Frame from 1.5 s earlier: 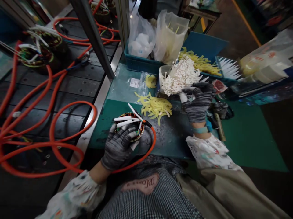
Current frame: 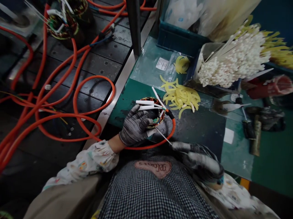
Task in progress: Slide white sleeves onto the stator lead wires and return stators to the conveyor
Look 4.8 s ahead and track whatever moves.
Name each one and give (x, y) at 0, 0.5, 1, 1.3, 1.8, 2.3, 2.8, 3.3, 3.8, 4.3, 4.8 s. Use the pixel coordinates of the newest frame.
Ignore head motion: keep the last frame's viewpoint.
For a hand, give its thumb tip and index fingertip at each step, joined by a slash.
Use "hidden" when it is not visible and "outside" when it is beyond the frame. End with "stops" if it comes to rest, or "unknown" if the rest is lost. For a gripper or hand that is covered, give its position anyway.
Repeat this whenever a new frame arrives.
thin white tie strip: (163, 136) (153, 111) (158, 125) (161, 114) (161, 119) (162, 123) (160, 104) stops
thin white tie strip: hidden hidden hidden hidden hidden hidden hidden hidden (159, 130) (158, 136) (158, 137)
left hand: (155, 128)/(155, 123) (155, 126)/(156, 125) (155, 126)/(156, 123) (155, 127)/(156, 124) (155, 127)/(156, 123) (144, 126)/(148, 122) (146, 122)/(145, 121) (148, 126)/(148, 123) stops
right hand: (184, 153)/(168, 149) (147, 116)/(150, 114) (155, 119)/(154, 117) (154, 128)/(151, 126) (148, 118)/(146, 118) (149, 111)/(144, 101) (201, 64)/(211, 52) (229, 58)/(232, 60) (176, 138)/(170, 139) (179, 154)/(163, 149) unknown

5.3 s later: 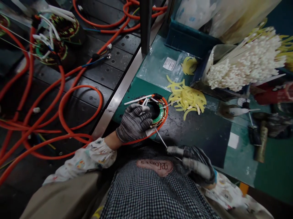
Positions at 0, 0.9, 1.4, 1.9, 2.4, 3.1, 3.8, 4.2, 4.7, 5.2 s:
wound stator with orange cable: (153, 111) (152, 112) (151, 111) (152, 111) (149, 112) (149, 107) (155, 125) (159, 124) (170, 116) (173, 112)
thin white tie strip: (167, 105) (167, 105) (167, 105) (166, 105) (165, 103) (166, 104) (169, 138) (179, 129) hidden hidden
thin white tie strip: (161, 137) (156, 117) (155, 124) (151, 125) (150, 125) (146, 119) (154, 149) (157, 147) (167, 143) (173, 139)
small white squeeze bottle: (239, 111) (239, 111) (239, 111) (239, 111) (239, 111) (216, 120) (161, 137) (171, 136) (186, 129) (190, 125)
left hand: (150, 125)/(151, 124) (156, 125)/(155, 122) (154, 126)/(155, 122) (150, 126)/(153, 123) (136, 119)/(132, 112) (155, 100)/(150, 93) (149, 129)/(151, 111) (157, 127)/(163, 113) (177, 110)/(181, 104) (182, 105)/(180, 100)
right hand: (177, 156)/(164, 150) (155, 111)/(150, 111) (155, 120)/(153, 118) (148, 134)/(143, 135) (245, 113)/(244, 115) (211, 118)/(210, 119) (155, 141)/(156, 136) (162, 137)/(161, 132) (181, 128)/(178, 125) (184, 125)/(187, 125)

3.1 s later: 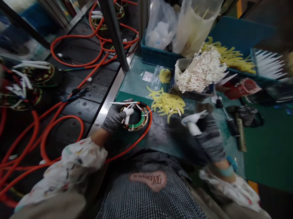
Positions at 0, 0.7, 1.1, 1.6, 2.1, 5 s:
wound stator with orange cable: (135, 116) (139, 132) (142, 130) (154, 122) (157, 118) hidden
thin white tie strip: (149, 111) (153, 142) (160, 132) hidden hidden hidden
thin white tie strip: (133, 128) (140, 155) (143, 153) (155, 148) (161, 143) hidden
small white squeeze bottle: (192, 119) (146, 143) (154, 140) (167, 131) (172, 127) (213, 108)
left hand: (137, 109)/(134, 103) (133, 136)/(133, 120) (141, 133)/(143, 119) (158, 115)/(162, 109) (162, 110)/(161, 106) unknown
right hand: (187, 118)/(188, 119) (142, 148)/(143, 143) (147, 142)/(147, 138) (163, 131)/(161, 128) (167, 128)/(171, 128) (150, 131)/(132, 136)

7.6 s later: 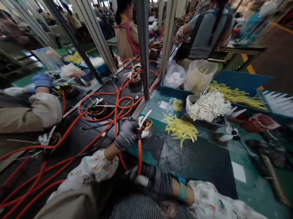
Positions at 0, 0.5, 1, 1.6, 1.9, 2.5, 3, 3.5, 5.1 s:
wound stator with orange cable: (145, 126) (154, 142) (154, 142) (158, 139) (157, 139) (161, 139) (161, 137) (161, 137) (146, 148)
curved yellow insulation strip: hidden hidden hidden hidden hidden hidden (178, 142) hidden (149, 139)
right hand: (133, 181)/(129, 183) (199, 179)/(191, 176) (188, 152)/(185, 145) (179, 175)/(177, 168) (180, 150)/(178, 152) (176, 146)/(170, 146) (178, 138)/(171, 141) unknown

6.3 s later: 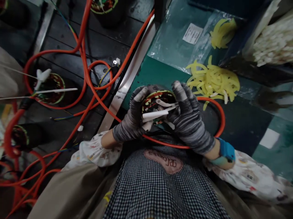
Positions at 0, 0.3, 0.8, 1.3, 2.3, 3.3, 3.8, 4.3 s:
wound stator with orange cable: (158, 108) (162, 108) (163, 109) (173, 103) (156, 90) (159, 91) stops
curved yellow insulation strip: (159, 92) (162, 95) (162, 97) (174, 89) hidden hidden hidden hidden
thin white tie strip: hidden hidden hidden hidden hidden (183, 116) (176, 116) (172, 116)
left hand: (154, 124)/(146, 91) (157, 125)/(154, 91) (159, 129)/(156, 91) (171, 116)/(171, 84) (156, 95)/(158, 74) (163, 107)/(162, 102) stops
right hand: (164, 109)/(165, 86) (159, 119)/(164, 84) (158, 116)/(171, 85) (174, 112)/(176, 92) (159, 93)/(158, 86) (232, 86)/(236, 95) unknown

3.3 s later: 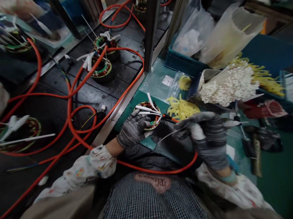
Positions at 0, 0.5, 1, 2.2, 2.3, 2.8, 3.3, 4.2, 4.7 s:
thin white tie strip: (167, 136) (162, 137) (158, 137) (152, 122) (153, 123) (153, 124) (152, 119) hidden hidden
left hand: (151, 129)/(150, 125) (152, 129)/(150, 126) (153, 130)/(150, 126) (152, 129)/(153, 127) (152, 129)/(154, 126) (153, 129)/(153, 126) (152, 129)/(152, 124) (145, 127)/(147, 126) (146, 129)/(149, 128)

